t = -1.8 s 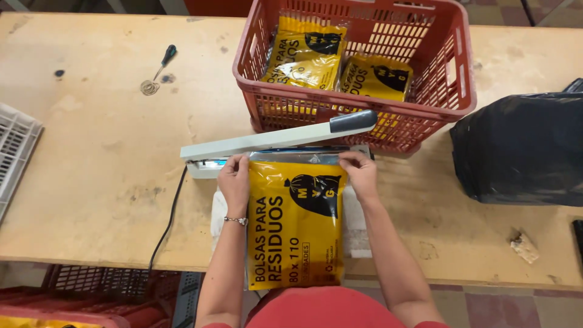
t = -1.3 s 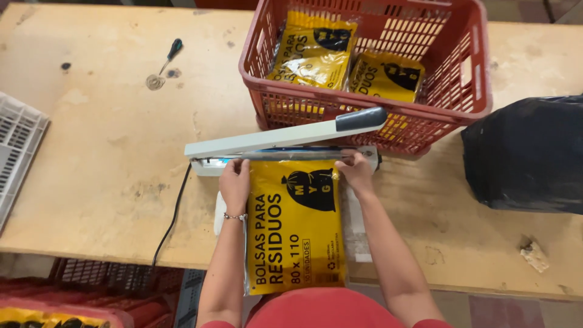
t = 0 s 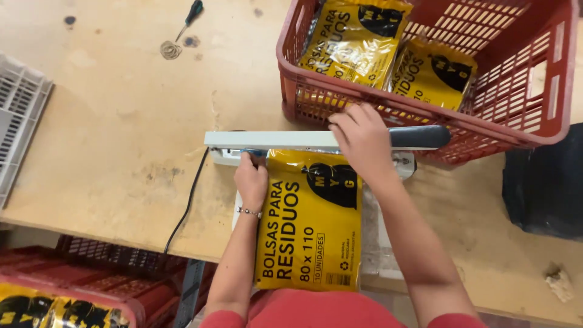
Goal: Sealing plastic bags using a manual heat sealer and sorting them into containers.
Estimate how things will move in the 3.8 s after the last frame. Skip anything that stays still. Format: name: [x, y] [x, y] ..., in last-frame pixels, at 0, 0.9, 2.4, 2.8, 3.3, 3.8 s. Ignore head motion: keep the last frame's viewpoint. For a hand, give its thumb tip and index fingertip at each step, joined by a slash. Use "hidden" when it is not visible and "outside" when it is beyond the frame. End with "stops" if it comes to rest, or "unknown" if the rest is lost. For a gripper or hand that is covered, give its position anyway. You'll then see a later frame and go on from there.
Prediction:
left hand: [261, 160]/[257, 163] [279, 191]/[257, 184] [280, 190]/[265, 192] [284, 198]/[263, 193] [285, 200]/[264, 194] [279, 214]/[276, 222]
right hand: [330, 123]/[331, 120] [306, 138]/[327, 140] [307, 139]/[328, 139] [308, 138]/[329, 138] [325, 124]/[327, 130] [349, 217]/[368, 195]

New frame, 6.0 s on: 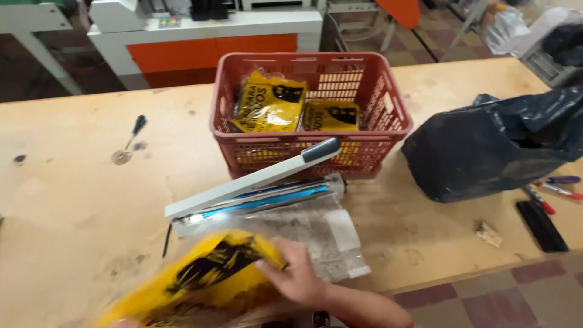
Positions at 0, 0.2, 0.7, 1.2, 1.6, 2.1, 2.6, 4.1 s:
yellow pack of trash bags: [200, 284] [259, 254] [279, 268] [277, 264] [278, 260] [276, 257] [277, 261] [276, 255]
left hand: [167, 302]/[137, 295] [211, 255]/[194, 243] [231, 226]/[231, 233] [222, 212]/[220, 216] [221, 221]/[219, 221] [219, 216]/[219, 212] [221, 218]/[217, 219] [241, 235]/[222, 236]
right hand: [260, 264]/[261, 260] [294, 245]/[293, 235] [304, 207]/[305, 206] [305, 196]/[306, 193] [303, 194]/[303, 193] [299, 191]/[301, 189] [255, 174]/[269, 180] [256, 185]/[270, 185]

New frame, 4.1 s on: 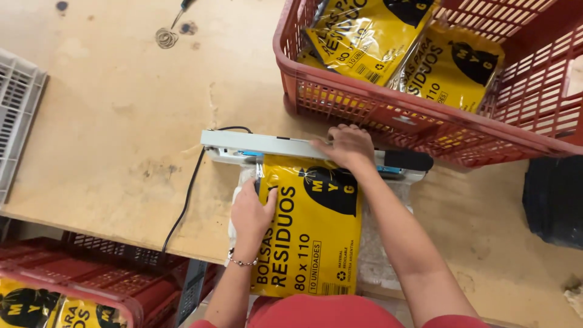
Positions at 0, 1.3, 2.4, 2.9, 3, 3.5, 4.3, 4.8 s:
yellow pack of trash bags: [308, 226] [304, 222] outside hidden hidden hidden [471, 80] [471, 80]
yellow pack of trash bags: hidden hidden hidden outside outside outside outside [310, 267]
left hand: [277, 190]/[256, 181] [276, 194]/[257, 190] [195, 281]/[178, 275] [101, 316]/[92, 317] [100, 317]/[89, 311] [82, 308]/[75, 288] outside [277, 183]/[271, 189]
right hand: [312, 142]/[330, 142] [312, 143]/[328, 145] outside unknown

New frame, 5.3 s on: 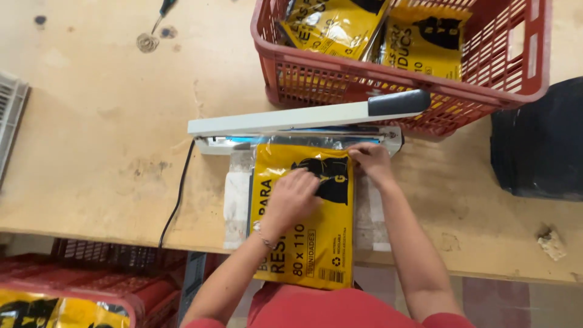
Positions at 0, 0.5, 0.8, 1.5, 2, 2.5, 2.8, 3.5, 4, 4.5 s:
manual heat sealer: [303, 124] [303, 124] [303, 124] [303, 124] [303, 124] [303, 124] [303, 124] [300, 123] [297, 136] [295, 131]
yellow pack of trash bags: [303, 215] [305, 216] [305, 212] [303, 215] [306, 210] [306, 211] [300, 207] [298, 206] [296, 209] [290, 193]
left hand: [313, 193]/[313, 179] [331, 214]/[334, 184] [300, 195]/[293, 170] [254, 158]/[247, 157] [247, 155]/[243, 153] [248, 154]/[246, 153] [246, 146]/[244, 148] [246, 147]/[240, 150] [247, 148]/[241, 151] [265, 187]/[241, 177]
right hand: [348, 151]/[349, 147] [359, 155]/[362, 154] [292, 209]/[293, 187] [343, 153]/[354, 150] [347, 145]/[349, 144] [350, 143]/[352, 142] [346, 140]/[347, 140] [316, 122]/[317, 118] [303, 113]/[313, 122] [293, 122]/[310, 122]

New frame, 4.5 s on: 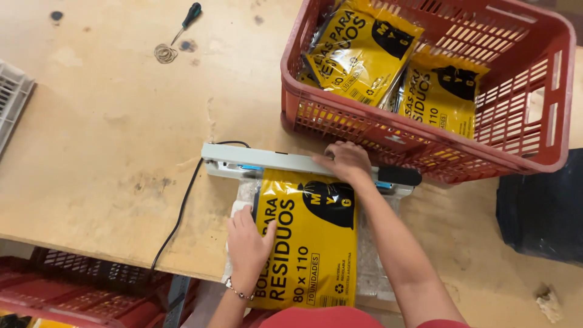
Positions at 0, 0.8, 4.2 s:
manual heat sealer: [311, 166] [312, 166] [308, 143]
left hand: [274, 221]/[250, 207] [280, 221]/[252, 206] outside/[41, 324]
right hand: [311, 157]/[326, 157] [311, 157]/[327, 156] [338, 205]/[350, 215]

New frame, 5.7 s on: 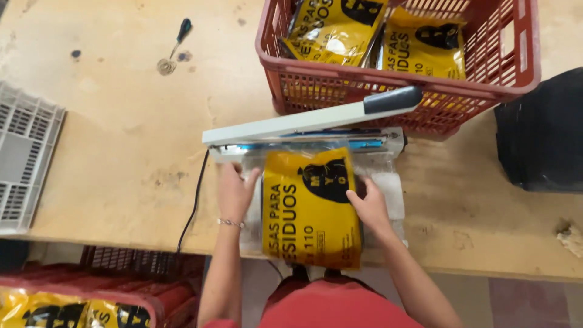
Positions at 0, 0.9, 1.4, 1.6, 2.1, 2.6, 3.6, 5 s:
manual heat sealer: [308, 127] [308, 127] [308, 127] [313, 127] [308, 141] [308, 142] [306, 138] [301, 131]
left hand: [259, 170]/[240, 170] [256, 156]/[250, 157] [255, 156]/[250, 157] [253, 156]/[249, 157] [264, 160]/[251, 161] [275, 181]/[256, 183] [276, 181]/[259, 187] [248, 191]/[249, 191]
right hand: [346, 189]/[358, 176] [348, 146]/[344, 142] [321, 135]/[319, 134] [294, 101]/[306, 100] [296, 121]/[312, 124] [296, 122]/[313, 122] [297, 125]/[312, 122] [349, 203]/[351, 193]

